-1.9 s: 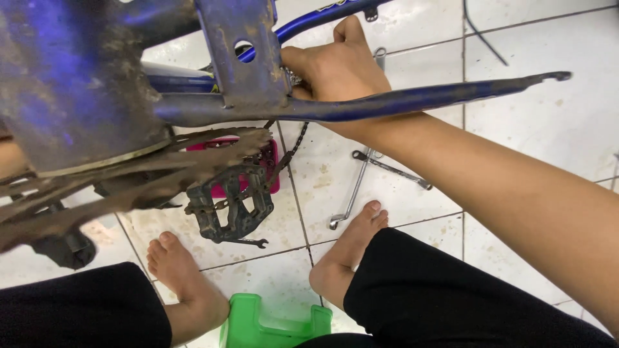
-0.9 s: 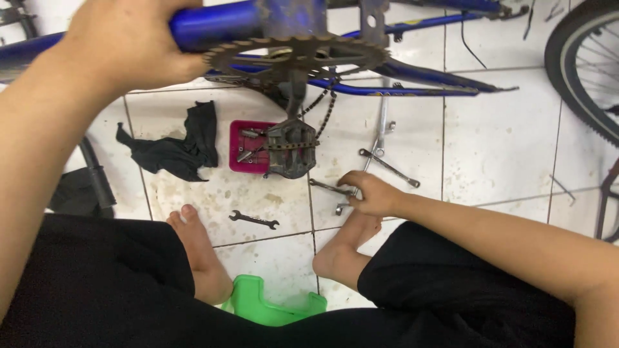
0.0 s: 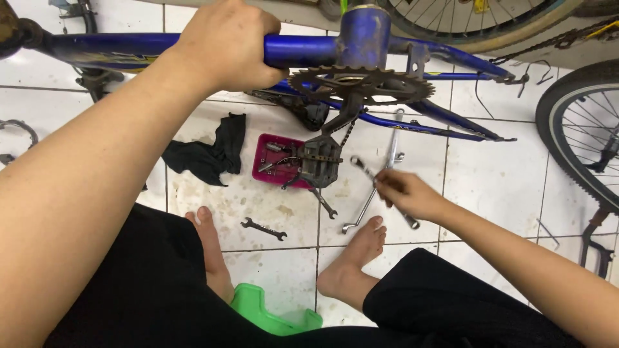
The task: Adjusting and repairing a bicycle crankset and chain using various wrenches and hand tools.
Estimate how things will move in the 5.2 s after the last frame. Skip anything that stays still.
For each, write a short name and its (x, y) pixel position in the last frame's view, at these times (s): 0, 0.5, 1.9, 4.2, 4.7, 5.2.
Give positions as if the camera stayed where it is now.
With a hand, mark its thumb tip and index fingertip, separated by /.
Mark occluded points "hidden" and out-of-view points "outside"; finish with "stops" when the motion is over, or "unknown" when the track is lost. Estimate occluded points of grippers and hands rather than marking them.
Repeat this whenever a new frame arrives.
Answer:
blue bicycle frame with crankset: (358, 73) (348, 72) (349, 72) (345, 72) (344, 75) (344, 78)
short dark ring wrench: (385, 191) (409, 121) (406, 144) (434, 114) (435, 107) (448, 116)
right hand: (379, 184)/(375, 189) (404, 120)/(396, 112) (392, 145)/(387, 143) (407, 124)/(385, 103) (423, 116)/(406, 99) (407, 137)/(381, 107)

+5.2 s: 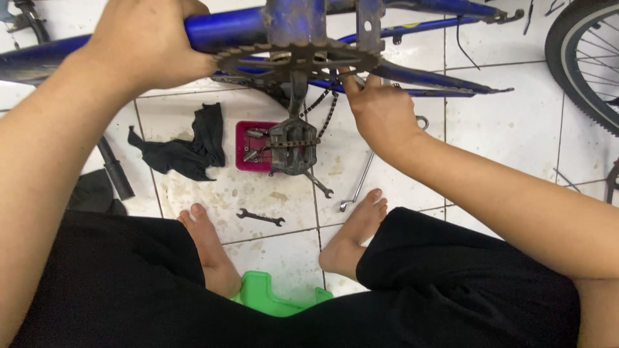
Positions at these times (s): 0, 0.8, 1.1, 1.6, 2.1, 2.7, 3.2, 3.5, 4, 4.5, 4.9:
blue bicycle frame with crankset: (295, 48) (289, 42) (283, 39) (277, 50) (278, 44) (289, 33) (292, 38) (293, 41) (293, 42) (293, 42) (293, 34)
short dark ring wrench: (377, 85) (372, 163) (370, 174) (398, 170) stops
long silver ring wrench: (390, 130) (390, 130) (390, 130) (402, 108) (448, 138) hidden (403, 105) (383, 87) (393, 79) hidden hidden
left hand: (217, 57)/(197, 46) (210, 57)/(197, 39) (203, 54)/(193, 42) (212, 55)/(177, 50) (220, 49)/(184, 46) (207, 52)/(191, 39) (208, 54)/(193, 41) (204, 56)/(191, 45) (201, 55)/(189, 44) (211, 57)/(194, 43) (212, 52)/(194, 42)
right hand: (383, 104)/(349, 74) (359, 161)/(362, 163) (375, 174)/(364, 168) (379, 141)/(376, 135) (380, 149)/(358, 151) (348, 141)/(340, 147) (363, 90)/(356, 69) (352, 84)/(344, 78) (348, 76)/(354, 73) (371, 135)/(352, 132) (398, 145)/(420, 159)

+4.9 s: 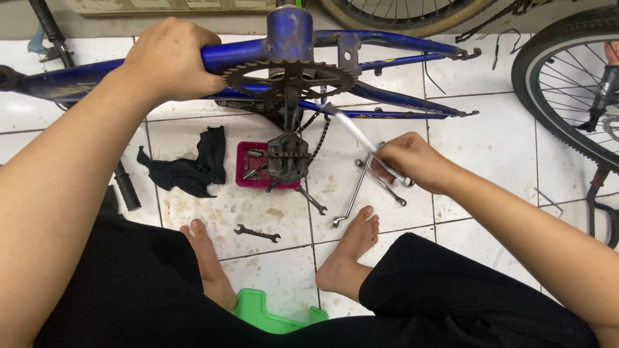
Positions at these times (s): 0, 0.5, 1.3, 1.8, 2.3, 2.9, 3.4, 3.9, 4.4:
long silver ring wrench: (368, 143) (359, 111) (351, 111) (361, 103) (350, 115) (368, 107) (365, 103) (377, 103) (369, 124)
left hand: (223, 80)/(208, 73) (225, 80)/(207, 73) (218, 82)/(208, 71) (215, 77)/(205, 62) (223, 82)/(211, 31) (339, 152)/(347, 130) (319, 91)/(315, 89) (323, 82)/(312, 89) (308, 89)/(305, 98)
right hand: (379, 157)/(398, 168) (372, 130)/(356, 106) (379, 133)/(348, 106) (384, 128)/(358, 100) (373, 148)/(343, 108) (387, 125)/(360, 104) (387, 121)/(371, 101) (397, 126)/(397, 124) (378, 143)/(369, 121)

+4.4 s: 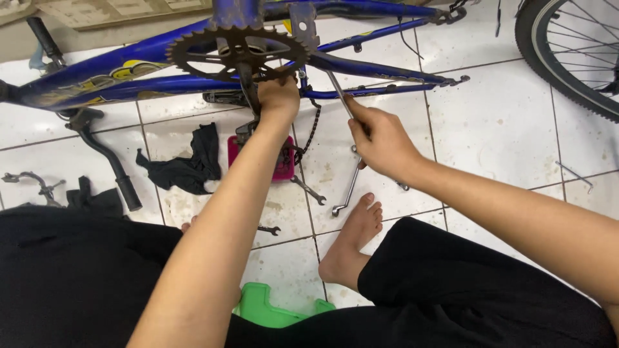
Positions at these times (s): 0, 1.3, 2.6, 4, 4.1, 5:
long silver ring wrench: (344, 102) (304, 116) (322, 116) (351, 87) (351, 90) (352, 103)
left hand: (291, 77)/(292, 86) (309, 82)/(301, 77) (299, 67)/(301, 72) (299, 68)/(296, 67) (294, 69)/(292, 67) (304, 74)/(294, 68)
right hand: (356, 122)/(347, 100) (311, 140)/(306, 118) (328, 133)/(319, 99) (376, 103)/(384, 102) (373, 103)/(382, 105) (360, 134)/(361, 140)

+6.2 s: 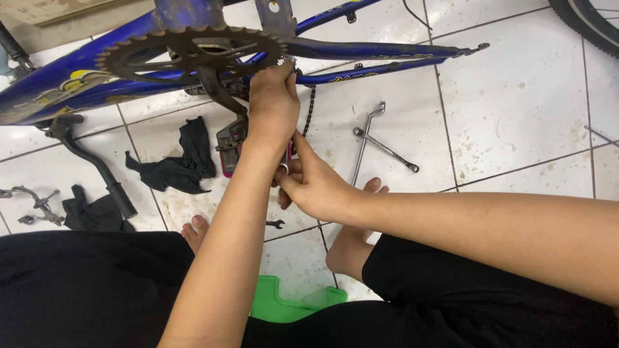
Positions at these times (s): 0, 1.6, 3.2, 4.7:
blue bicycle frame with crankset: (193, 48) (220, 53) (200, 52) (221, 37)
long silver ring wrench: (287, 155) (326, 93) (337, 77) (337, 154)
left hand: (287, 75)/(293, 77) outside/(183, 5) (17, 36)/outside (123, 84)/(116, 52)
right hand: (276, 171)/(283, 124) (356, 129)/(339, 105) (378, 104)/(374, 114) (317, 32)/(299, 13)

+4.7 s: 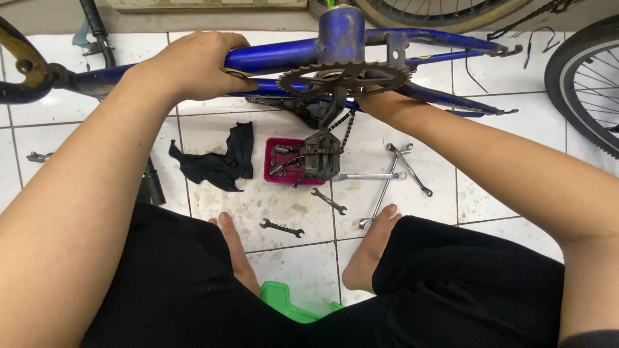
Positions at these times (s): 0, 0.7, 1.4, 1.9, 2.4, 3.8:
right hand: (391, 78)/(382, 62) (399, 102)/(372, 79) (370, 101)/(358, 90) (356, 96)/(355, 97) (371, 103)/(366, 85) (353, 106)/(365, 118)

